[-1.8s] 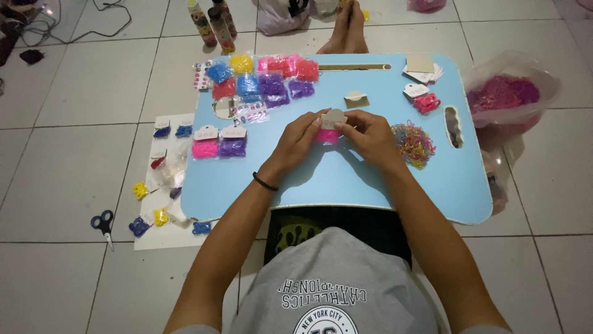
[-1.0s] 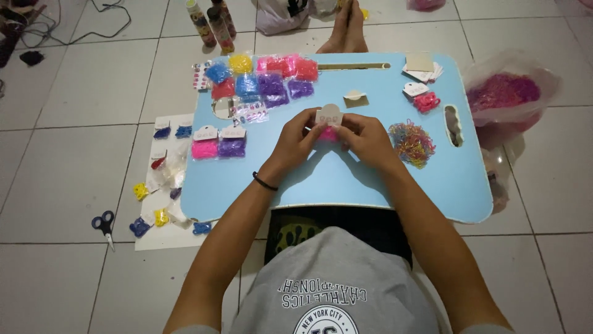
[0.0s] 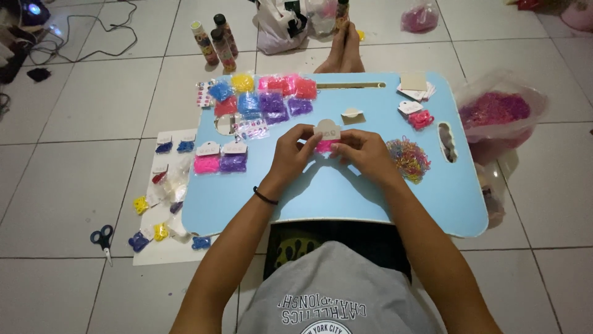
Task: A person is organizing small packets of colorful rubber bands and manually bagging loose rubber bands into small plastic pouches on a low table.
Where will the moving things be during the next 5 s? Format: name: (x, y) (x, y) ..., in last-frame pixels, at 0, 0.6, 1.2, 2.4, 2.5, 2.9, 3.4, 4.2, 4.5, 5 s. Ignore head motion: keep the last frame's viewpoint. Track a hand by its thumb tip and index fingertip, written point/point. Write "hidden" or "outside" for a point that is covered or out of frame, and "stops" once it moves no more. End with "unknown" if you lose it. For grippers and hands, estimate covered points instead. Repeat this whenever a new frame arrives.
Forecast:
pink rubber band packet with header card: (326, 138) (325, 139) (326, 141) (328, 142) (329, 146) (328, 147) (330, 143) (285, 166) (289, 164) (271, 161)
left hand: (320, 135)/(320, 133) (319, 135)/(318, 133) (319, 138)/(318, 132) (319, 139)/(320, 136) (320, 141)/(321, 138) (319, 143)/(320, 144) (319, 142)/(319, 140) (276, 163)/(271, 156) (272, 167)/(286, 159) (240, 157)/(243, 144)
right hand: (334, 148)/(332, 139) (337, 148)/(336, 133) (336, 151)/(334, 123) (337, 141)/(336, 129) (336, 140)/(336, 135) (338, 140)/(336, 141) (339, 137)/(338, 137) (292, 188)/(288, 164) (291, 184)/(290, 163) (277, 174)/(276, 162)

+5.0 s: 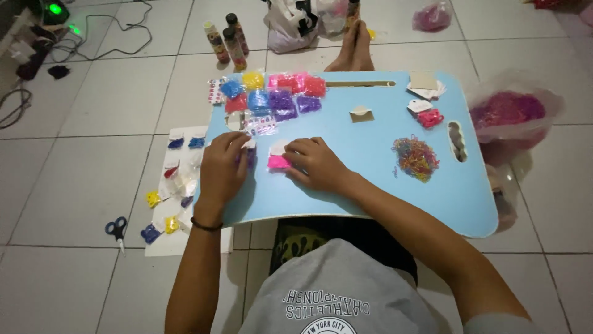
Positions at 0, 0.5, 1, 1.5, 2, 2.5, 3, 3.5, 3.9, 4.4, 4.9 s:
pink rubber band packet with header card: (279, 157) (266, 154) stops
left hand: (248, 151)/(252, 139) (244, 161)/(248, 150) (257, 163)/(253, 151) (261, 166)/(260, 157) (260, 166)/(258, 155) (241, 153)/(241, 144) (211, 147)/(218, 139) (241, 160)/(244, 149) (248, 162)/(244, 151) stops
right hand: (284, 169)/(284, 157) (268, 165)/(272, 154) (269, 166)/(267, 152) (270, 167)/(270, 154) (267, 173)/(267, 152) (266, 170)/(267, 149) (269, 167)/(270, 142) (271, 168)/(269, 150) stops

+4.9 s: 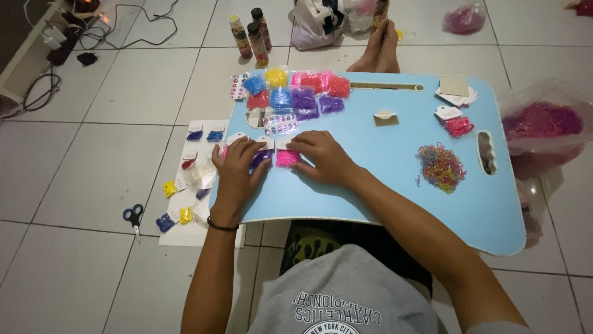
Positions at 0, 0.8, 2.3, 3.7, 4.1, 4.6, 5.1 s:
left hand: (270, 159)/(266, 146) (261, 153)/(257, 139) (240, 163)/(233, 148) (271, 170)/(272, 147) (270, 167)/(269, 145) (238, 159)/(234, 136) (320, 177)/(325, 155)
right hand: (290, 165)/(289, 148) (291, 165)/(287, 148) (291, 165)/(288, 148) (290, 166)/(287, 149) (291, 166)/(287, 148) (291, 162)/(290, 140) (401, 90)/(406, 77)

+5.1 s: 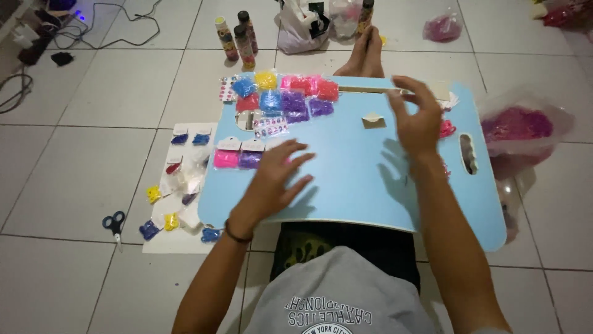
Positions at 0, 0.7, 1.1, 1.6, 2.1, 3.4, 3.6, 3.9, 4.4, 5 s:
red rubber band pouch: (328, 91) (328, 91) (328, 91) (328, 91) (328, 91) (328, 91) (328, 91) (333, 94) (366, 127) (365, 146)
left hand: (312, 178)/(316, 156) (375, 129)/(375, 126) (365, 134)/(368, 119) (361, 133)/(359, 119) (362, 121)/(364, 124) (340, 100)/(336, 98) (326, 90)/(324, 76) (327, 92)/(326, 77) (365, 125)/(368, 107) (361, 132)/(360, 130)
right hand: (389, 92)/(393, 79) (448, 100)/(451, 92) (388, 123)/(391, 113) (376, 131)/(377, 127) (381, 126)/(382, 125) (381, 128)/(379, 118) (381, 131)/(379, 118) (384, 134)/(383, 120) (384, 123)/(389, 115) (374, 130)/(373, 128)

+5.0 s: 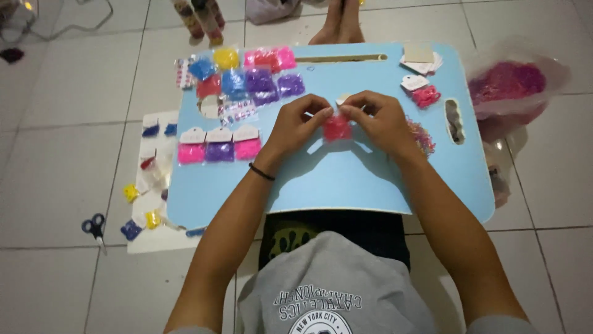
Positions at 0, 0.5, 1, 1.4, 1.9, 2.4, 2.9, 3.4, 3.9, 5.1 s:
red rubber band pouch: (336, 127) (332, 125) (331, 126) (332, 127) (332, 128) (331, 131) (329, 127) (332, 126) (335, 135) (335, 139)
left hand: (331, 113)/(330, 110) (328, 115)/(328, 108) (328, 115)/(328, 103) (328, 112)/(327, 108) (326, 112)/(326, 109) (329, 115)/(329, 112) (324, 109)/(325, 107) (324, 109)/(324, 105) (330, 121)/(332, 116) (334, 123)/(336, 121)
right hand: (345, 109)/(344, 107) (344, 112)/(344, 102) (343, 115)/(342, 103) (346, 114)/(345, 109) (343, 113)/(345, 111) (343, 116)/(344, 113) (345, 113)/(345, 112) (348, 111)/(347, 107) (344, 120)/(343, 116) (341, 122)/(341, 120)

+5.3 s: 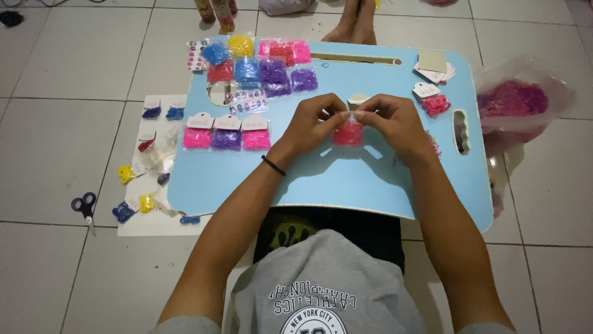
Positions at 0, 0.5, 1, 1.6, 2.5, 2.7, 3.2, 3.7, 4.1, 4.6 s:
red rubber band pouch: (348, 133) (351, 127) (348, 133) (347, 124) (344, 127) (343, 126) (347, 127) (348, 127) (350, 121) (328, 98)
left hand: (346, 115)/(347, 114) (344, 107)/(345, 105) (340, 112)/(342, 109) (340, 106)/(341, 98) (343, 110)/(345, 106) (344, 110)/(345, 109) (344, 108)/(343, 107) (343, 111)/(342, 107) (353, 117)/(350, 105) (327, 95)/(325, 87)
right hand: (359, 117)/(357, 115) (365, 109)/(365, 109) (360, 115)/(360, 114) (360, 109)/(360, 108) (358, 112)/(356, 110) (355, 113)/(354, 109) (359, 110)/(358, 108) (358, 112)/(358, 110) (361, 106)/(360, 104) (355, 111)/(353, 98)

